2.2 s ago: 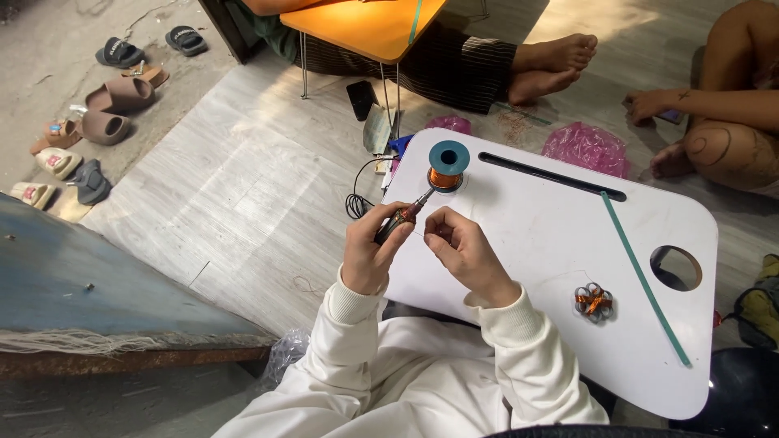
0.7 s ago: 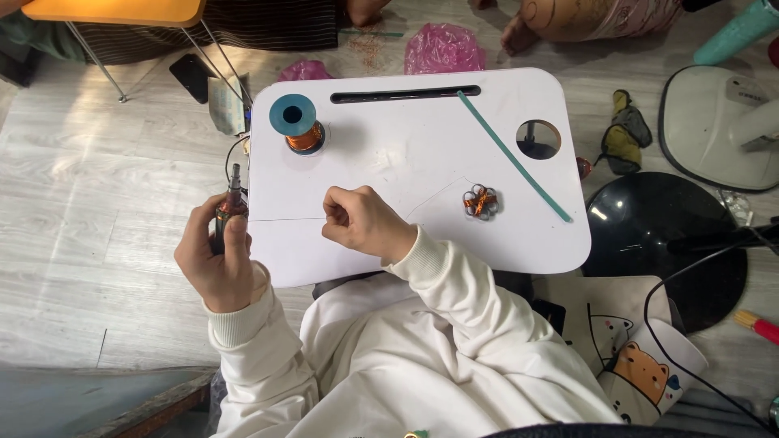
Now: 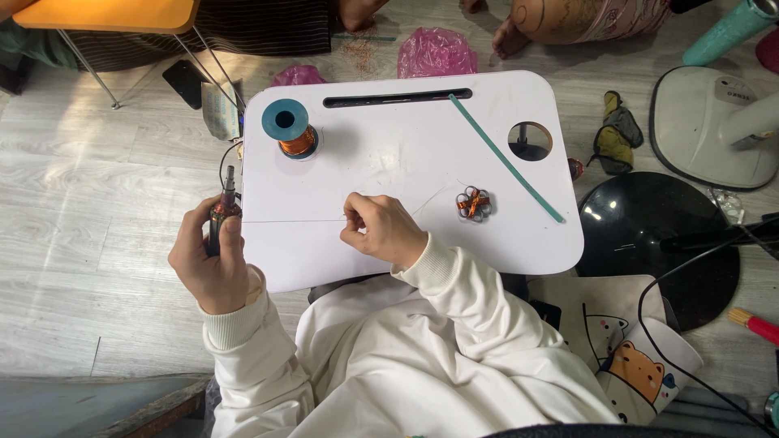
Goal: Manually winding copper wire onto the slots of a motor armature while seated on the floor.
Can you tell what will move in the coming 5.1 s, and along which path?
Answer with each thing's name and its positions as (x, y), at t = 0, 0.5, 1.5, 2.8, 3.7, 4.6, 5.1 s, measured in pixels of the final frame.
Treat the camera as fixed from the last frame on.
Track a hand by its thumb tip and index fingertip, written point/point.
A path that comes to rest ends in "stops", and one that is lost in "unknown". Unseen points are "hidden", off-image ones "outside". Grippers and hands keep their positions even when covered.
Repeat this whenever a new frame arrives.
motor armature: (224, 213) (214, 213) (194, 209) (150, 214) (128, 213) stops
left hand: (230, 212)/(225, 196) (222, 210)/(215, 192) (202, 206)/(193, 193) (158, 210)/(149, 202) (135, 209)/(127, 202) (133, 201)/(120, 196) (132, 206)/(117, 197)
right hand: (350, 225)/(352, 223) (366, 221)/(368, 222) (387, 219)/(388, 220) (414, 216)/(413, 215) (437, 226)/(436, 225) (446, 229)/(445, 229) (452, 229)/(450, 229)

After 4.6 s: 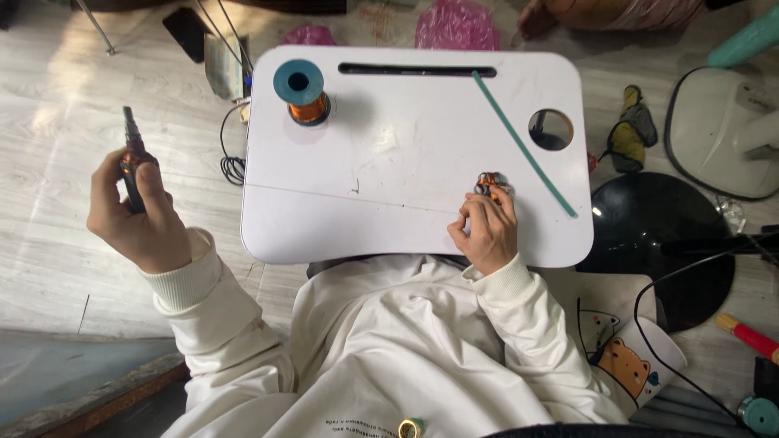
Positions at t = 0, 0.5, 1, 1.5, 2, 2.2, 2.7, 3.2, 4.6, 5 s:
motor armature: (135, 163) (134, 167) (111, 163) (117, 163) (124, 167) stops
left hand: (145, 155)/(131, 148) (144, 160)/(128, 149) (117, 160)/(115, 154) (123, 162)/(119, 154) (131, 161)/(126, 157) stops
right hand: (465, 214)/(465, 215) (471, 215)/(471, 215) (479, 222)/(477, 218) (470, 222)/(466, 213) (461, 215)/(463, 208) (466, 216)/(471, 207) (468, 219)/(472, 217) (467, 221)/(471, 218) (470, 217)/(473, 214) (477, 213)/(480, 213)

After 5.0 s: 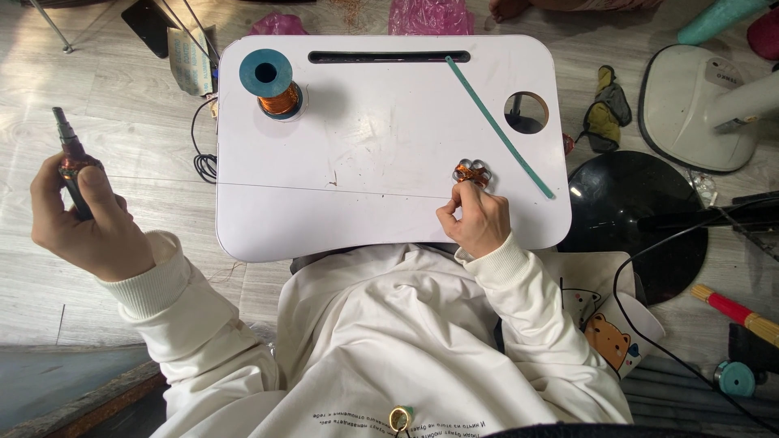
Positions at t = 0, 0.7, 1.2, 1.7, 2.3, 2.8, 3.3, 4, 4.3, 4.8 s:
motor armature: (75, 163) (62, 163) (53, 167) (52, 175) (21, 208) outside (27, 171) (11, 175) (12, 172) (9, 184)
metal ring cluster wound with copper wire: (472, 174) (508, 173) (512, 172) (512, 161) (511, 157) (520, 175) (515, 167) stops
thin copper wire strand: (286, 186) (292, 188) (306, 176) (311, 169) (294, 176) (301, 159) (335, 153) (240, 178) (245, 177) (251, 185)
left hand: (82, 159)/(73, 151) (67, 161)/(62, 152) (57, 166)/(59, 160) (54, 171)/(50, 164) outside/(17, 187) outside (31, 167)/(30, 157) (12, 170)/(11, 162) (18, 168)/(19, 162) (16, 176)/outside
right hand: (456, 198)/(459, 199) (470, 201)/(471, 197) (499, 206)/(496, 200) (461, 192)/(481, 162) (497, 173)/(497, 167) (507, 179)/(508, 162) (362, 199)/(369, 140) (397, 183)/(399, 178) (412, 179)/(412, 177) (435, 185)/(437, 185)

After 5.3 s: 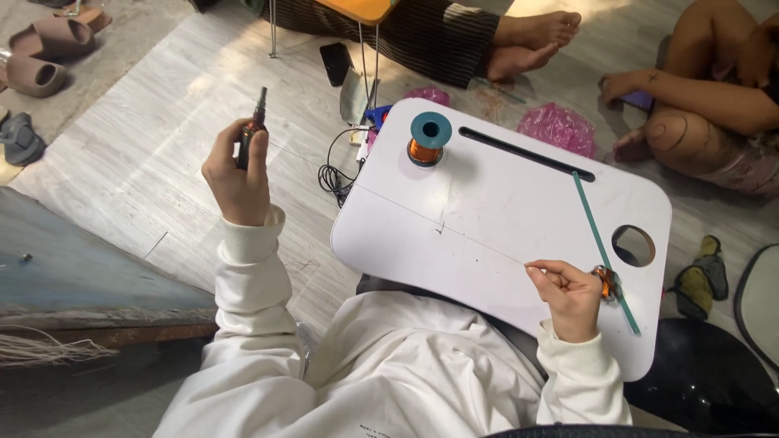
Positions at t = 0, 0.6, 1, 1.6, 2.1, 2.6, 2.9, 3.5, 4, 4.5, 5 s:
motor armature: (252, 131) (255, 135) (265, 131) (248, 130) (279, 138) (314, 153) (320, 151) (334, 144) (320, 146) (310, 142) (293, 130)
thin copper wire strand: (399, 206) (404, 208) (404, 202) (403, 199) (437, 224) (473, 250) (368, 184) (392, 188) (389, 196) (398, 205) (412, 208)
left hand: (263, 130)/(253, 120) (269, 129)/(259, 119) (281, 129)/(267, 118) (261, 125)/(249, 118) (291, 141)/(279, 125) (330, 152)/(318, 136) (337, 151)/(325, 138) (353, 152)/(342, 134) (340, 151)/(330, 133) (331, 146)/(320, 125) (307, 127)/(297, 116)
right hand: (531, 273)/(531, 268) (532, 272)/(533, 268) (529, 271)/(529, 269) (544, 268)/(547, 270) (456, 237)/(482, 186) (360, 197)/(358, 188) (395, 202)/(395, 203) (434, 216)/(435, 216) (447, 238)/(447, 242) (480, 264)/(482, 272) (517, 274)/(520, 278)

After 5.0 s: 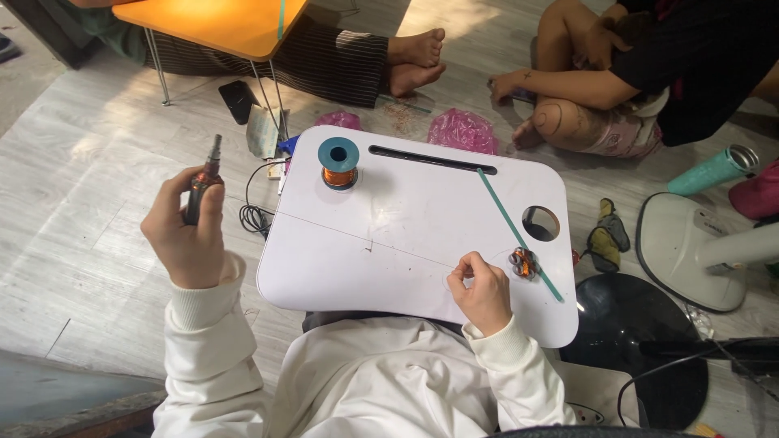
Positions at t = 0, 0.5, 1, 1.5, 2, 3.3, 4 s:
motor armature: (204, 183) (173, 172) (158, 168) (333, 216) (403, 241) (418, 247) (420, 254)
thin copper wire strand: (347, 234) (336, 230) (331, 227) hidden hidden (427, 197) hidden
left hand: (219, 177)/(207, 167) (188, 166)/(172, 157) (171, 167)/(159, 158) (358, 224)/(341, 199) (422, 252)/(413, 224) (410, 250)/(432, 236) (415, 266)/(436, 247)
right hand: (458, 273)/(462, 276) (474, 276)/(477, 276) (488, 270)/(489, 269) (440, 276)/(446, 245) (410, 257)/(418, 259) (422, 257)/(428, 265) (425, 262)/(432, 271)

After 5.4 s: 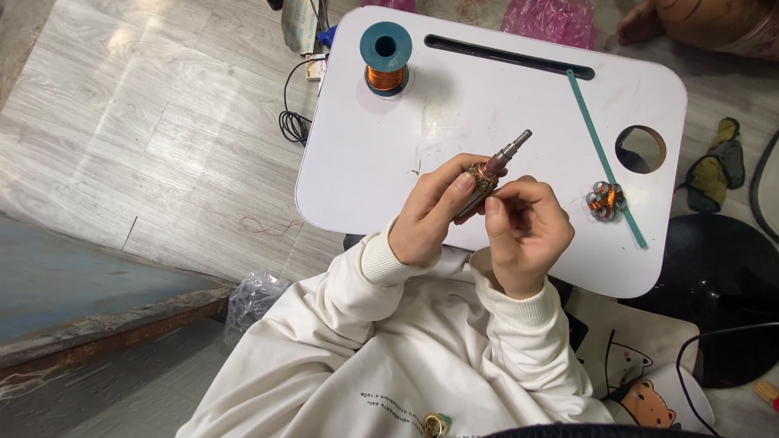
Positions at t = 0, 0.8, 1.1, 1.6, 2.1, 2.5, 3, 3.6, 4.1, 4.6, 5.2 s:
motor armature: (484, 180) (483, 179) (481, 180) (479, 187) (483, 194) (487, 199) (486, 206) stops
thin copper wire strand: hidden hidden hidden hidden (526, 150) hidden hidden hidden hidden (507, 168) (513, 163)
left hand: (468, 176)/(502, 169) (484, 196)/(502, 150) (474, 193)/(499, 156) (484, 204)/(499, 173) (494, 220)/(493, 174) (489, 227)/(488, 171) (489, 233)/(486, 179) (492, 228)/(483, 181) (492, 230)/(487, 186) stops
right hand: (493, 195)/(497, 200) (496, 193)/(498, 198) (494, 194)/(497, 198) (496, 198)/(496, 202) (498, 214)/(525, 156) (496, 215)/(494, 178) (497, 218)/(493, 185) (494, 224)/(502, 171) (495, 221)/(496, 191) (495, 226)/(494, 197) (494, 225)/(504, 190)

